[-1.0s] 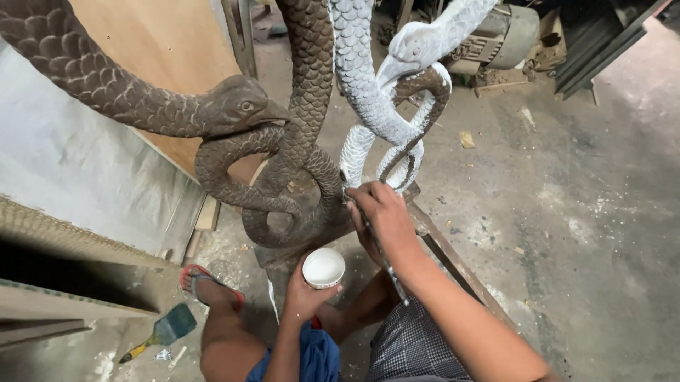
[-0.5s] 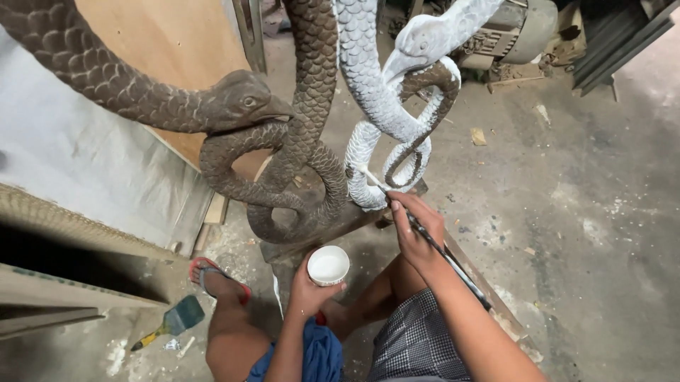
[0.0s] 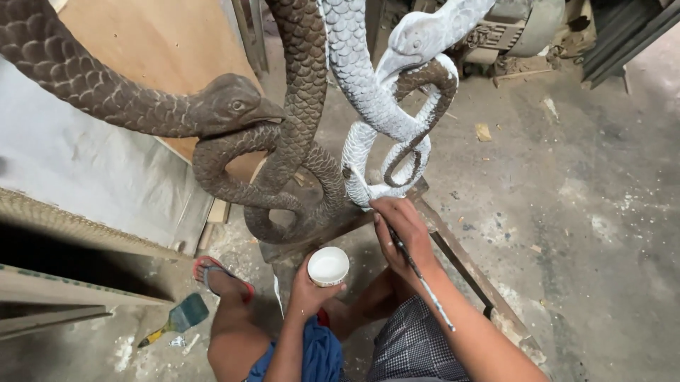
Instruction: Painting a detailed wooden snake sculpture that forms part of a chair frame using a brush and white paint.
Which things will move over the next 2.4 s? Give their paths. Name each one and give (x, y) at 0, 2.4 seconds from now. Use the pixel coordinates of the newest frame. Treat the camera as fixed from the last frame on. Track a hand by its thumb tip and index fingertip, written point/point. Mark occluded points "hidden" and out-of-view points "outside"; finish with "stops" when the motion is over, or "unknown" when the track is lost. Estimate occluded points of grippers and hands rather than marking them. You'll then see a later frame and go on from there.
long thin paintbrush: (405, 253) (404, 276)
small cup of white paint: (327, 267) (403, 285)
left hand: (345, 285)/(326, 253) outside
right hand: (378, 217)/(371, 202) (406, 259)/(382, 269)

